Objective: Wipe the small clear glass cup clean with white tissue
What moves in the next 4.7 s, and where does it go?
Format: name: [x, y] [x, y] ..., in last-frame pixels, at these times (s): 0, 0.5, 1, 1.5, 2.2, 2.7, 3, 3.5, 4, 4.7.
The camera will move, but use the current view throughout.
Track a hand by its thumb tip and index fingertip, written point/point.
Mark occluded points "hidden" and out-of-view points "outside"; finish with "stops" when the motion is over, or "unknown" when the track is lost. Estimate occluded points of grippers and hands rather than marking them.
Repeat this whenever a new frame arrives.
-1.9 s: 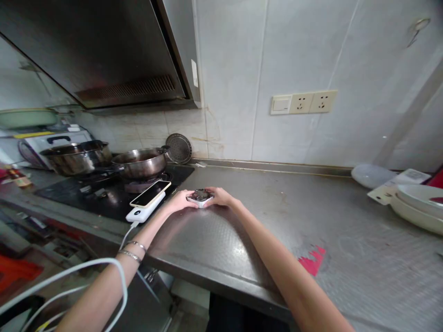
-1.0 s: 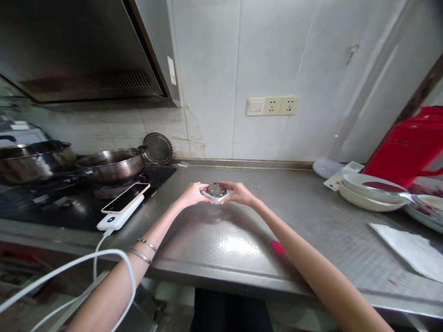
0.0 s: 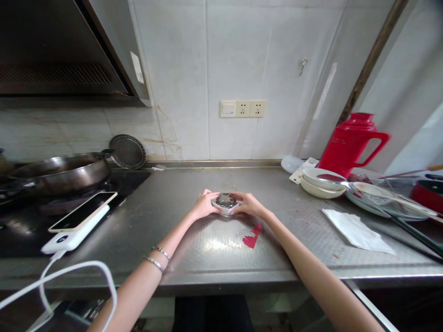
small folded white tissue: [226, 210] [226, 211] [227, 211] [225, 202] [227, 194] [226, 191] [226, 186] [229, 199] [225, 200] [224, 202]
left hand: [224, 215]/[223, 197] [224, 215]/[223, 197] [224, 215]/[222, 199] [221, 206]/[214, 186] [224, 195]/[223, 190] [222, 195]/[221, 191] [229, 208]/[219, 186] [232, 216]/[223, 192] [232, 216]/[226, 198] [231, 215]/[226, 199]
right hand: [231, 215]/[226, 196] [231, 216]/[226, 196] [237, 211]/[234, 200] [235, 205]/[238, 206] [230, 197]/[232, 200] [228, 195]/[227, 193] [230, 189]/[229, 189] [239, 209]/[230, 211] [240, 210]/[224, 211] [240, 209]/[226, 211]

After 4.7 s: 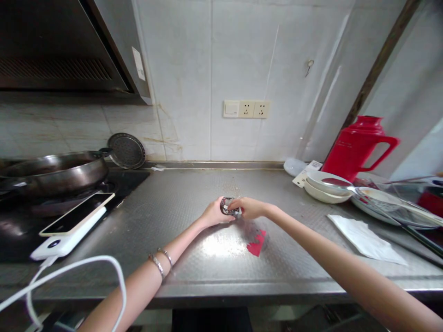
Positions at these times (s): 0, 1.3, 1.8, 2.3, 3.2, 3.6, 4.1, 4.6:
right hand: [244, 214]/[229, 216] [240, 215]/[229, 212] [236, 217]/[225, 211] [241, 217]/[227, 216] [235, 214]/[225, 210] [238, 218]/[228, 216] stops

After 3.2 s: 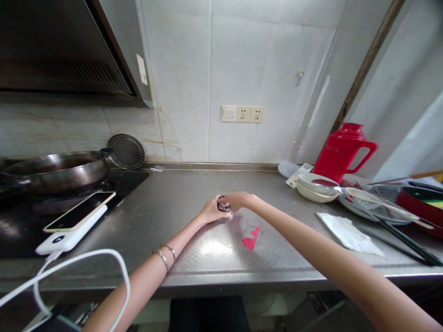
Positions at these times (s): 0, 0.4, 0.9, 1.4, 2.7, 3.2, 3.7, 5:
small folded white tissue: hidden hidden hidden hidden hidden [223, 204] [224, 201] [234, 187]
right hand: [231, 212]/[222, 208] [235, 215]/[226, 213] [232, 213]/[223, 208] [234, 213]/[223, 211] [232, 212]/[222, 208] [231, 212]/[225, 213] [232, 213]/[227, 211] [235, 185]/[235, 188]

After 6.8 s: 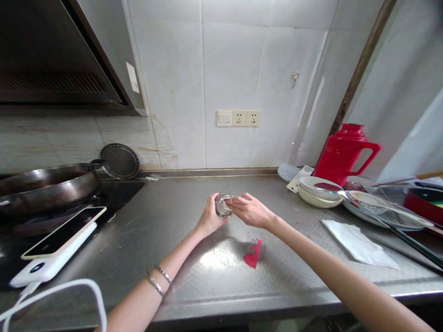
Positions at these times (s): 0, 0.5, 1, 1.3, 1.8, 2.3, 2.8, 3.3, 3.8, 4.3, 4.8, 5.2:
small clear glass cup: [223, 206] [225, 207] [223, 205] [225, 205] [230, 207] [219, 214] [217, 211] [219, 209] [221, 218] [220, 209] [218, 206] [217, 219]
small folded white tissue: [226, 203] [223, 208] [222, 210] [225, 208] [234, 208] [224, 209] [216, 210] [214, 217] [226, 212] [219, 215] [214, 215] [221, 214]
left hand: [227, 216]/[219, 195] [225, 218]/[222, 196] [225, 215]/[218, 195] [231, 218]/[221, 194] [216, 196]/[222, 193] [217, 197]/[224, 204] [212, 197]/[219, 200] [211, 196]/[221, 196] [224, 202]/[231, 208] [216, 196]/[222, 198] [212, 196]/[221, 197] [214, 195]/[230, 205]
right hand: [234, 212]/[225, 207] [236, 218]/[225, 210] [229, 226]/[218, 216] [234, 216]/[228, 218] [240, 214]/[241, 218] [228, 217]/[230, 219] [224, 231]/[217, 229] [220, 222]/[217, 224] [233, 222]/[233, 226] [230, 227]/[223, 225] [220, 223]/[217, 222] [229, 225]/[227, 226]

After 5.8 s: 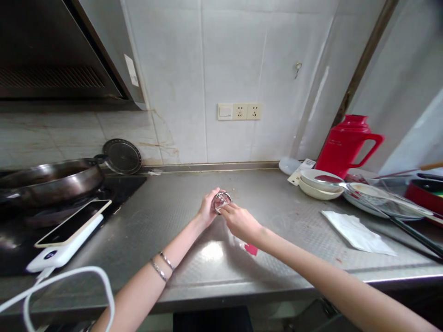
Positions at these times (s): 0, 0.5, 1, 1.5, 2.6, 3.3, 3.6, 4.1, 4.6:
small folded white tissue: [219, 207] [214, 206] [221, 207] [216, 209] [221, 199] [215, 199] [221, 209] [229, 206] [219, 199]
left hand: [218, 189]/[224, 193] [208, 187]/[222, 189] [220, 191]/[230, 200] [214, 190]/[220, 191] [215, 186]/[222, 189] [212, 186]/[225, 187] [211, 184]/[227, 193] [225, 194]/[231, 201] [214, 188]/[222, 194]
right hand: [229, 218]/[222, 217] [218, 212]/[215, 209] [227, 215]/[229, 218] [222, 218]/[217, 215] [228, 205]/[227, 206] [220, 207]/[218, 208] [226, 215]/[224, 216] [235, 214]/[237, 217] [222, 215]/[218, 217]

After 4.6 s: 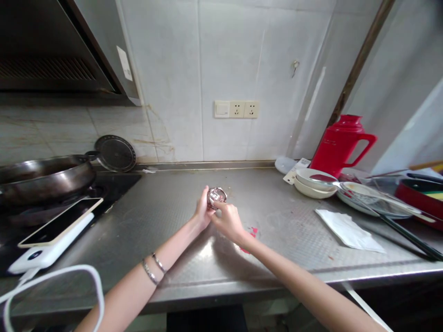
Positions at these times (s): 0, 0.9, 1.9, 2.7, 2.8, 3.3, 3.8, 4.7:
small clear glass cup: [217, 197] [213, 207] [216, 199] [215, 200] [215, 202] [213, 201] [212, 202] [219, 209]
small folded white tissue: [215, 197] [216, 208] [212, 200] [213, 206] [214, 205] [215, 199] [236, 178] [214, 196]
left hand: [209, 186]/[218, 192] [216, 191]/[225, 197] [208, 187]/[216, 187] [211, 187]/[218, 189] [212, 188]/[218, 190] [210, 189]/[217, 190] [207, 189]/[217, 193] [218, 194]/[231, 209]
right hand: [217, 213]/[213, 215] [223, 213]/[223, 216] [214, 211]/[215, 215] [224, 219]/[212, 211] [221, 223]/[212, 216] [213, 202]/[214, 206] [239, 182]/[235, 180] [222, 200]/[213, 198]

